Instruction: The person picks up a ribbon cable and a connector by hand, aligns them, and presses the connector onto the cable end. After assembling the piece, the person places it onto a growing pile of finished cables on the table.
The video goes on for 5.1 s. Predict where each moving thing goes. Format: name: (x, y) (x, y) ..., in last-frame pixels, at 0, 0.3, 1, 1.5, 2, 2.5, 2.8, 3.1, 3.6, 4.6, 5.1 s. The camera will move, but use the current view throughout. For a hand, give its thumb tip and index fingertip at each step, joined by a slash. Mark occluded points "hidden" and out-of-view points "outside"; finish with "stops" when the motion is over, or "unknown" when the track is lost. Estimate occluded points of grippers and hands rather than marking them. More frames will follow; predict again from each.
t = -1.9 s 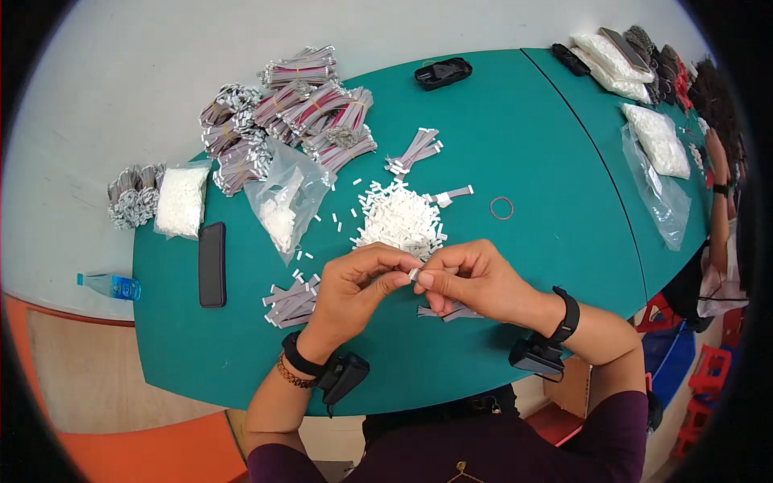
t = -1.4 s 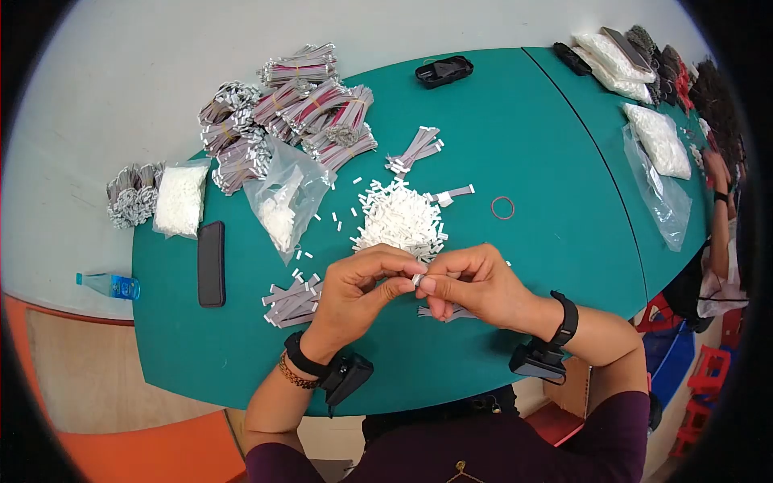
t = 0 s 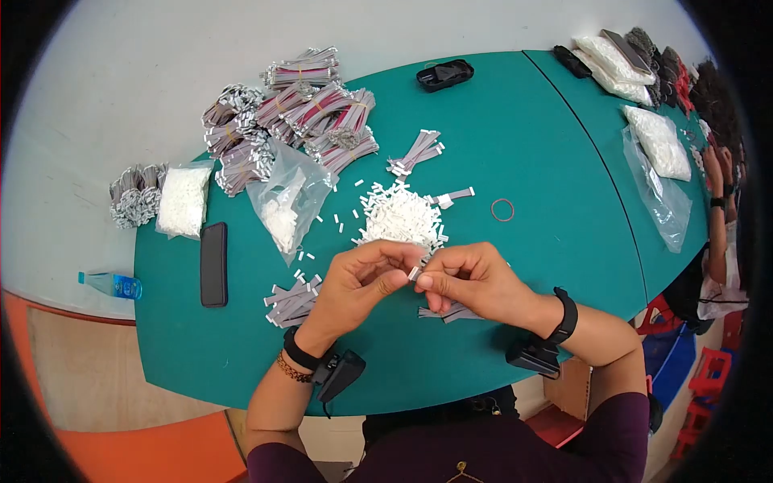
grey ribbon cable: (425, 263) (434, 275) (402, 273) (299, 297) (298, 296) (296, 295) (296, 295) (296, 295) (296, 295) (296, 295) hidden
grey ribbon cable: hidden hidden hidden hidden (461, 279) (464, 280) (451, 280) (461, 312) (453, 304) (447, 312) (455, 311)
small white plastic connector: (414, 274) (399, 277) (362, 282) (270, 318) hidden hidden hidden hidden hidden hidden hidden
left hand: (409, 274)/(421, 255) (411, 277)/(414, 268) (358, 279)/(361, 272) (272, 317)/(272, 314) (348, 317)/(347, 309) (421, 313)/(419, 289) (441, 290)/(438, 272) (432, 301)/(434, 290) (432, 297)/(433, 276) (430, 295)/(439, 289) (398, 261)/(402, 248)
right hand: (425, 277)/(425, 295) (422, 283)/(433, 298) (442, 257)/(436, 261) (466, 282)/(465, 274) (469, 280)/(469, 271) (468, 281)/(474, 274) (469, 278)/(468, 280) (459, 291)/(442, 306) (444, 297)/(438, 308) (441, 304)/(429, 313) (445, 295)/(436, 305)

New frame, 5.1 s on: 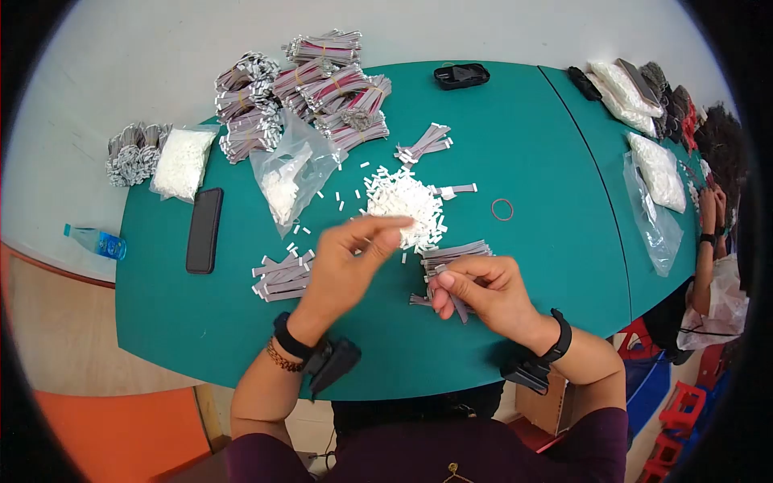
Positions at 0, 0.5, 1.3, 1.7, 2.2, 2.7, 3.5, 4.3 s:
small white plastic connector: hidden hidden (404, 251) (418, 266) (425, 268) (426, 277) stops
left hand: (402, 238)/(407, 227) (399, 264)/(403, 248) (406, 247)/(407, 248) (415, 259)/(425, 255) (419, 267)/(430, 261) (423, 270)/(431, 269) stops
right hand: (445, 278)/(435, 288) (448, 281)/(438, 292) (443, 282)/(434, 295) (440, 286)/(430, 297) (440, 287)/(433, 297) stops

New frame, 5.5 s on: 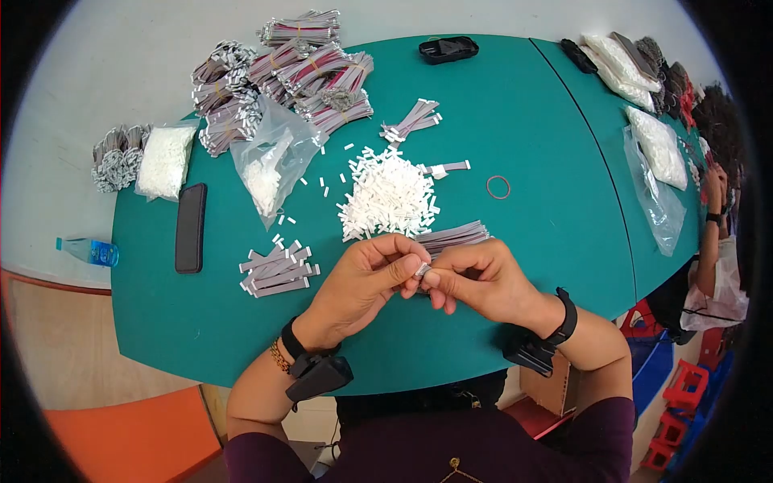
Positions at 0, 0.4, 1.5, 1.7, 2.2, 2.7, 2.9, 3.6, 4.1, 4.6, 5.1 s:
grey ribbon cable: (447, 287) (447, 287) (449, 286) (450, 286) (454, 285) (454, 286) (454, 284) (458, 286) (461, 290) (462, 297) (458, 282)
small white plastic connector: (422, 269) (422, 270) (425, 271) (426, 271) (431, 269) (430, 268) (430, 268) (432, 270) (427, 265) (430, 270) (441, 286)
left hand: (415, 260)/(426, 259) (418, 259)/(426, 261) (422, 264)/(428, 263) (424, 264)/(429, 262) (429, 268)/(431, 261) (424, 272)/(433, 257) (422, 271)/(431, 257) (427, 273)/(435, 261) (419, 268)/(428, 253) (425, 277)/(435, 261) (423, 263)/(427, 259)

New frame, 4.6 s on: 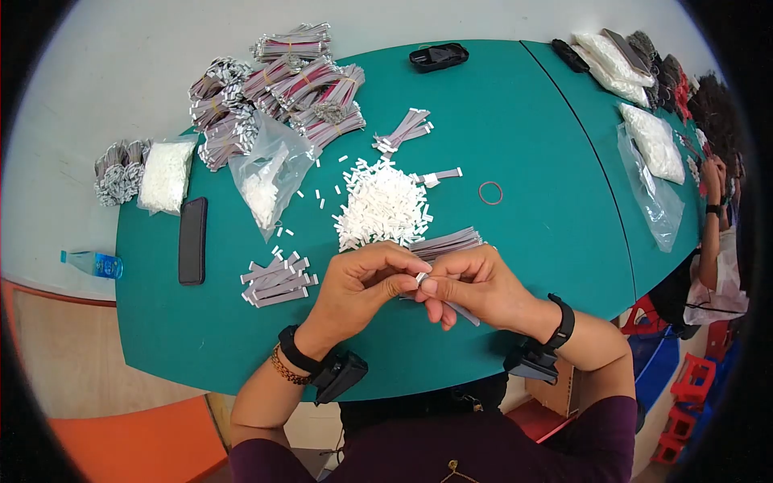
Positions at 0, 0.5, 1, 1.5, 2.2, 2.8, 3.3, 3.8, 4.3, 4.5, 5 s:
grey ribbon cable: (452, 303) (448, 288) (450, 236) (435, 288) (437, 290) (432, 284) (431, 292) (438, 291) (436, 282) (436, 281) (437, 290)
small white plastic connector: (420, 278) (431, 292) (442, 307) (452, 321) (455, 316) (452, 311) (448, 317) (455, 314) stops
left hand: (415, 284)/(425, 268) (413, 271)/(418, 267) (411, 268)/(409, 261) (413, 267)/(416, 258) (412, 269)/(413, 263) (413, 269)/(416, 266) (405, 263)/(408, 256) (412, 271)/(419, 262) (408, 265)/(413, 261) (410, 265)/(415, 261) (413, 270)/(416, 259)
right hand: (428, 285)/(424, 302) (421, 286)/(421, 298) (456, 231)/(454, 234) (427, 274)/(422, 279) (428, 270)/(424, 278) (426, 276)/(428, 284) (424, 281)/(426, 289) (426, 275)/(421, 281) (430, 265)/(423, 272) (429, 267)/(422, 274) (425, 272)/(421, 282)

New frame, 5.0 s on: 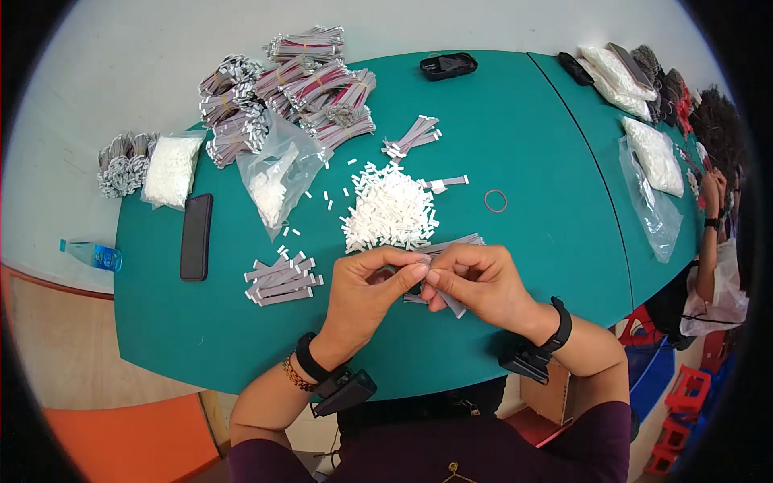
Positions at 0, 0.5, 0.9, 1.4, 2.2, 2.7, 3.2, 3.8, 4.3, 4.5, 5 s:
grey ribbon cable: (444, 292) (445, 293) (444, 295) (448, 287) (444, 287) (456, 276) (455, 282) (447, 287) stops
small white plastic connector: hidden hidden hidden hidden hidden hidden (402, 251) (420, 267) (422, 271) stops
left hand: (422, 272)/(425, 262) (424, 273)/(427, 262) (418, 272)/(419, 269) (423, 273)/(426, 255) (417, 267)/(422, 263) (377, 249)/(376, 241) (402, 253)/(399, 248) (412, 271)/(422, 260) (414, 274)/(424, 262) stops
right hand: (434, 274)/(429, 284) (435, 277)/(430, 287) (430, 281)/(425, 291) (438, 267)/(429, 282) (432, 277)/(425, 289) (445, 263)/(440, 273) (445, 269)/(437, 281) (437, 279)/(432, 291) stops

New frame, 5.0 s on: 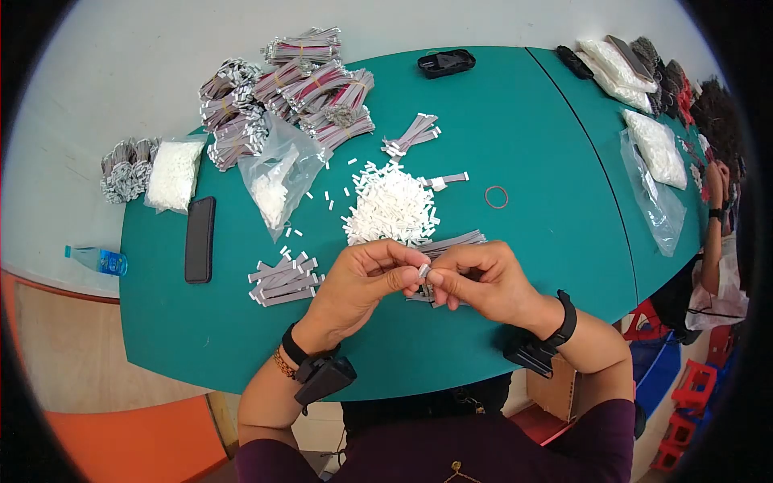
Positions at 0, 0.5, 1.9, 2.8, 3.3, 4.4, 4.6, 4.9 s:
grey ribbon cable: (448, 286) (450, 286) (452, 292) (451, 286) (449, 284) (287, 278) (285, 278) hidden
small white plastic connector: (423, 272) (427, 272) (428, 280) (425, 271) hidden (257, 280) (255, 284) hidden
left hand: (416, 274)/(424, 263) (420, 276)/(426, 263) (421, 286)/(428, 270) (418, 279)/(424, 259) (422, 276)/(426, 267) (259, 275)/(261, 273) (252, 279)/(252, 276) (300, 257)/(301, 250)
right hand: (437, 276)/(434, 290) (435, 276)/(443, 293) (437, 281)/(433, 296) (436, 273)/(433, 288) (431, 282)/(437, 297) (458, 257)/(455, 250) stops

